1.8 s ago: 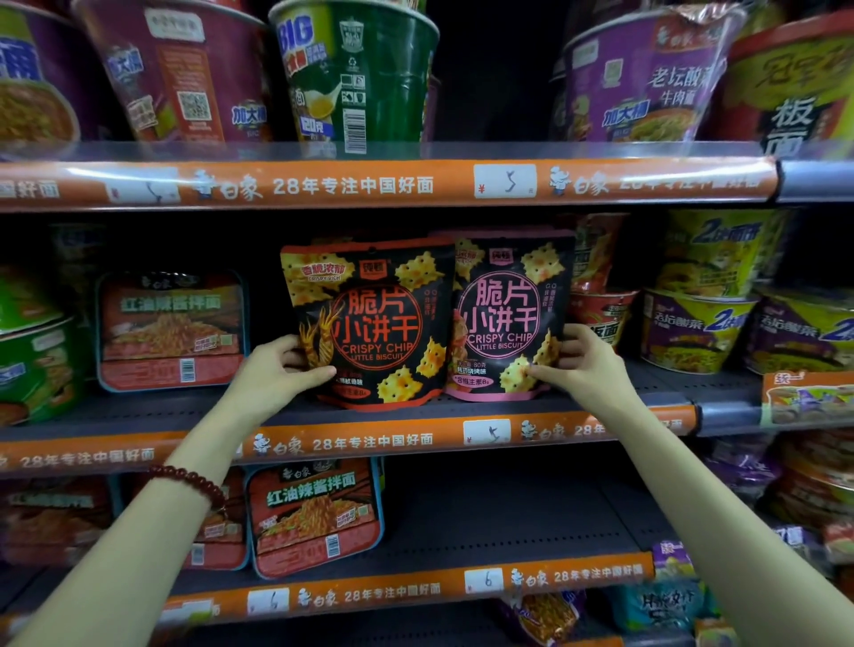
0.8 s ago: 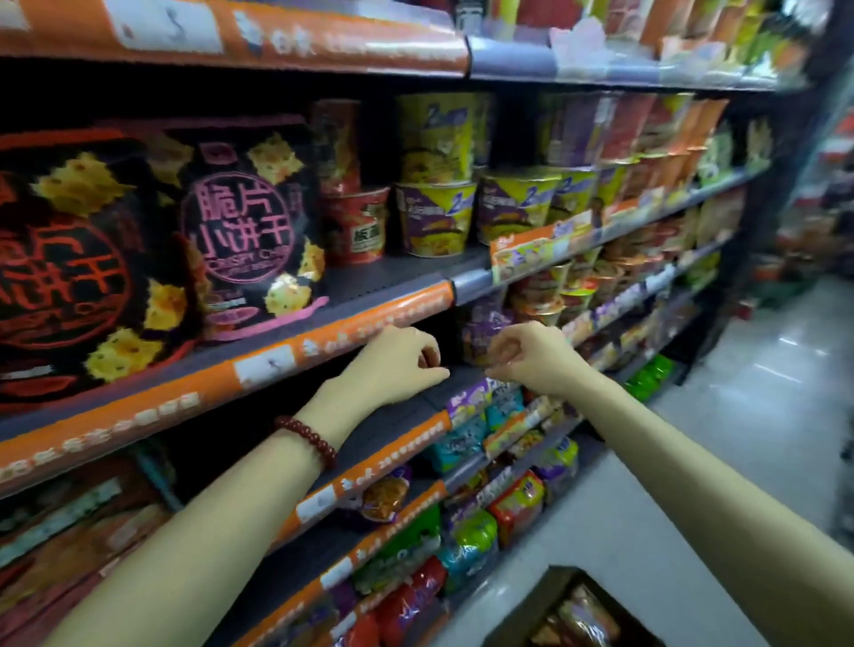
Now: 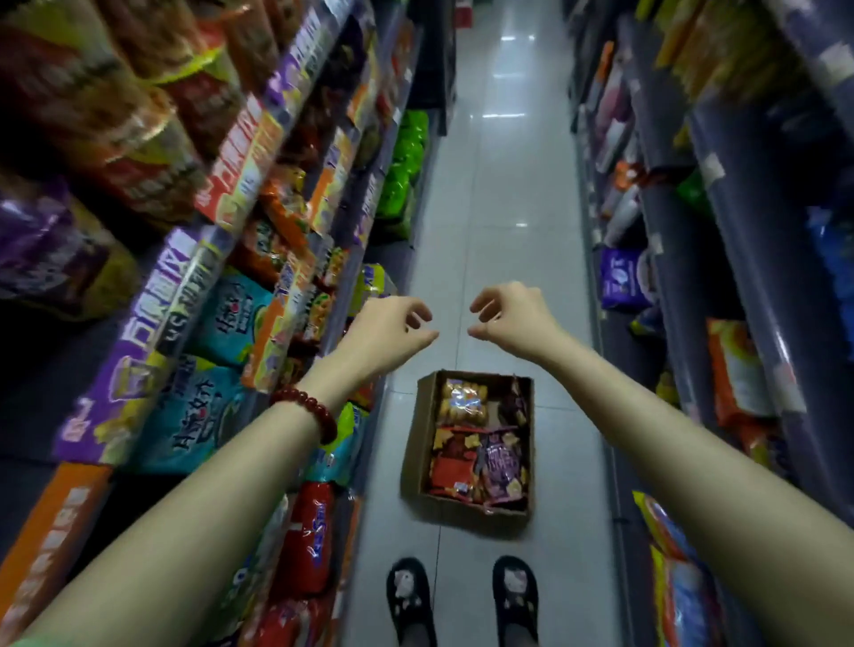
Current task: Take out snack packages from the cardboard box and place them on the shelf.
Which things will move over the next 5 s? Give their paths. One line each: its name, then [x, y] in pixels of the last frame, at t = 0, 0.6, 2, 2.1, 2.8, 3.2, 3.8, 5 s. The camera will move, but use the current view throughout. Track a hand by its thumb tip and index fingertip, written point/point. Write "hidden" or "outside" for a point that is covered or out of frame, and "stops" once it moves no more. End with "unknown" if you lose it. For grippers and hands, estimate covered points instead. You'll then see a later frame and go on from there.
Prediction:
black and red biscuit bag: [454, 466] [454, 466] [454, 466] [454, 466] [452, 445] [452, 444] [446, 443] [357, 364]
black and pink biscuit bag: [514, 403] [514, 403] [514, 403] [514, 403] [512, 401] [510, 397] [514, 388] [469, 341]
left hand: [438, 331]/[429, 322] [466, 413]/[461, 407] [495, 464]/[469, 427] [491, 464]/[466, 429] [458, 450]/[448, 429] [457, 444]/[449, 426] [443, 425]/[448, 425] [338, 340]/[347, 335]
right hand: [465, 330]/[470, 313] [504, 422]/[509, 416] [517, 421]/[532, 413] [516, 421]/[530, 412] [510, 415]/[520, 405] [509, 417]/[515, 405] [520, 396]/[521, 394] [487, 305]/[484, 302]

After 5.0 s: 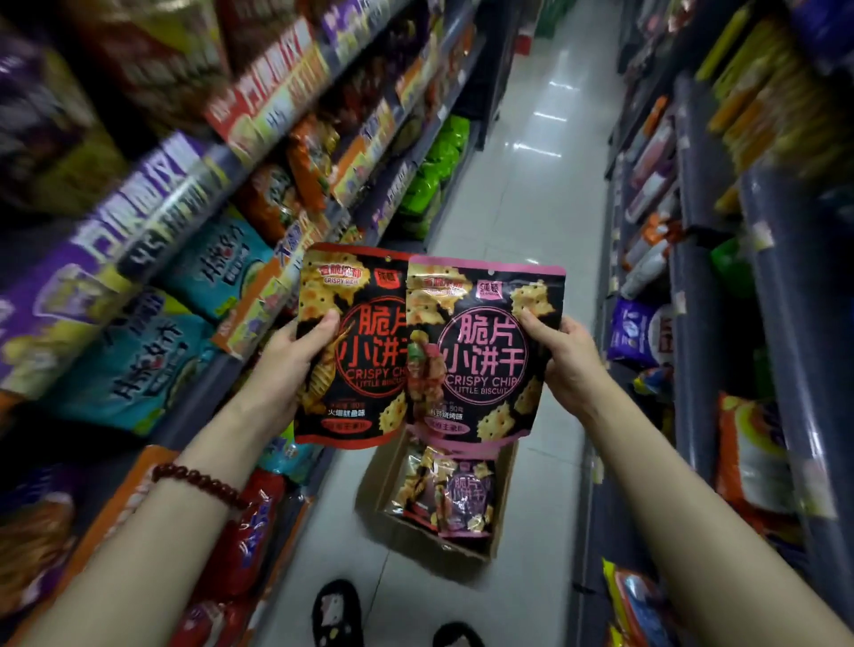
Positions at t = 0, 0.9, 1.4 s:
black and pink biscuit bag: [480, 354] outside hidden

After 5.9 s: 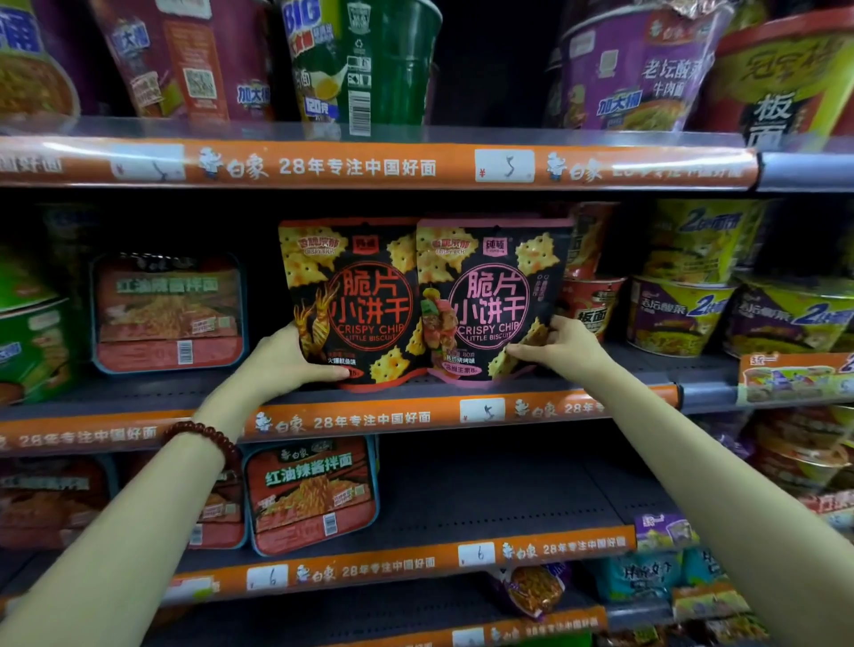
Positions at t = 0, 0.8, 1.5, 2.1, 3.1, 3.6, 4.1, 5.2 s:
left hand: [357, 372]/[335, 322] [381, 377]/[367, 355] [742, 525]/[728, 500] outside outside outside outside outside
right hand: [505, 347]/[519, 332] [519, 379]/[543, 356] [792, 565]/[816, 556] outside outside outside outside outside

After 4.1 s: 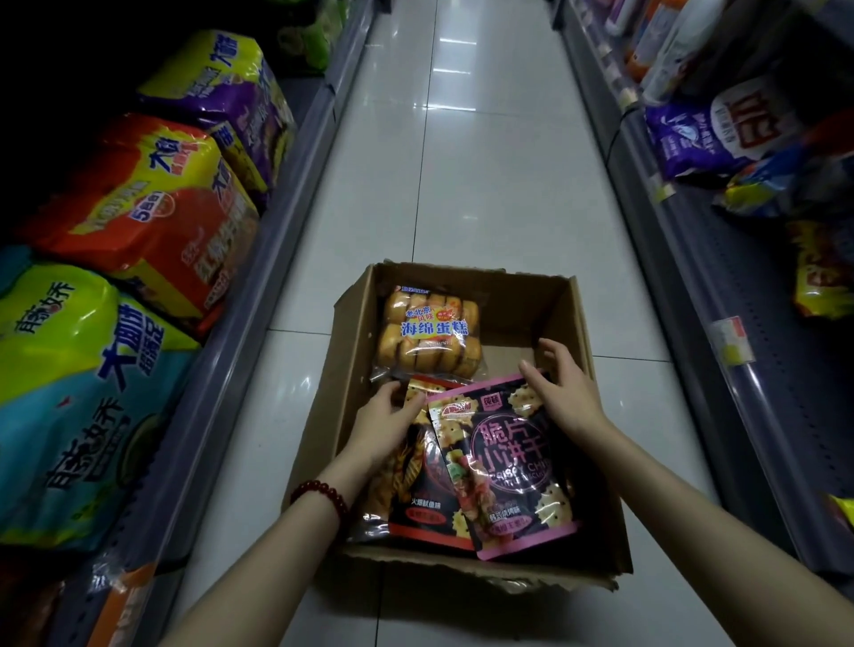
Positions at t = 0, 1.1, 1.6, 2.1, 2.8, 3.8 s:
black and red biscuit bag: [424, 474] [418, 480] [412, 465] [397, 379] hidden hidden
black and pink biscuit bag: [503, 464] [505, 473] [516, 469] [546, 349] hidden hidden
left hand: [425, 392]/[404, 377] [424, 409]/[427, 406] [423, 409]/[423, 411] [404, 327]/[406, 332] unknown
right hand: [519, 362]/[539, 337] [521, 406]/[533, 389] [538, 399]/[542, 391] [566, 308]/[562, 299] unknown

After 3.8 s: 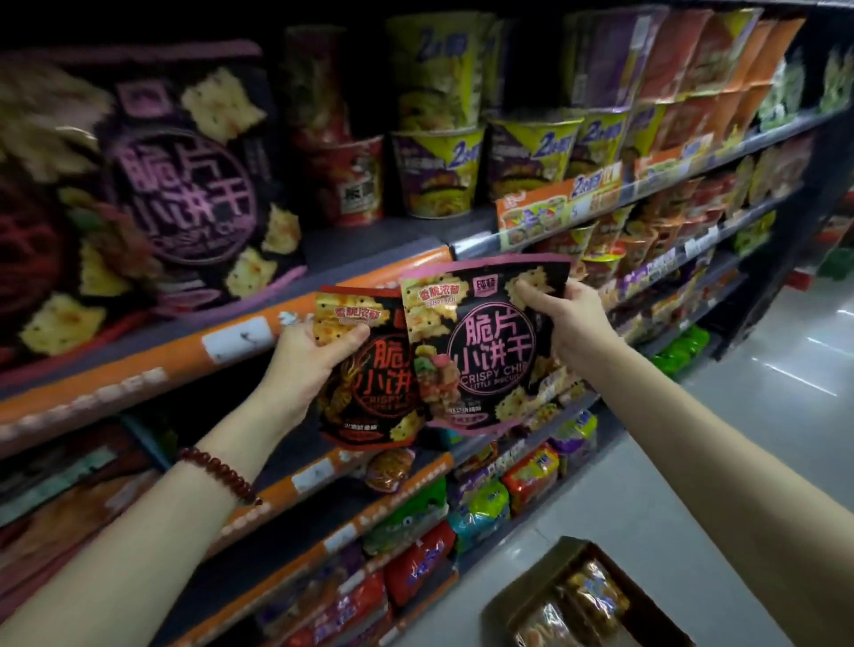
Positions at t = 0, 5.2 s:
black and pink biscuit bag: [483, 344] [162, 200]
right hand: [513, 286]/[510, 285] [231, 273]/[225, 222]

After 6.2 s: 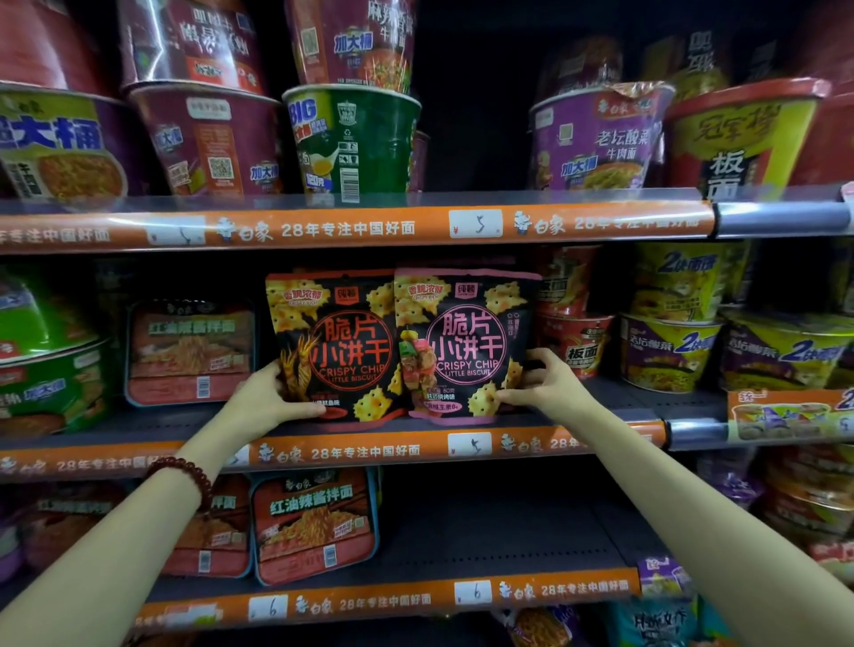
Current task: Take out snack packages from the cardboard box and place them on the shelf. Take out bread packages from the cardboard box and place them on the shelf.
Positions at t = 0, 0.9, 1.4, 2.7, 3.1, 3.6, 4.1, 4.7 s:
left hand: [328, 406]/[307, 368] [548, 460]/[531, 448] [782, 627]/[765, 620] outside outside outside outside outside
right hand: [490, 397]/[518, 358] [606, 475]/[610, 453] outside outside outside outside outside outside

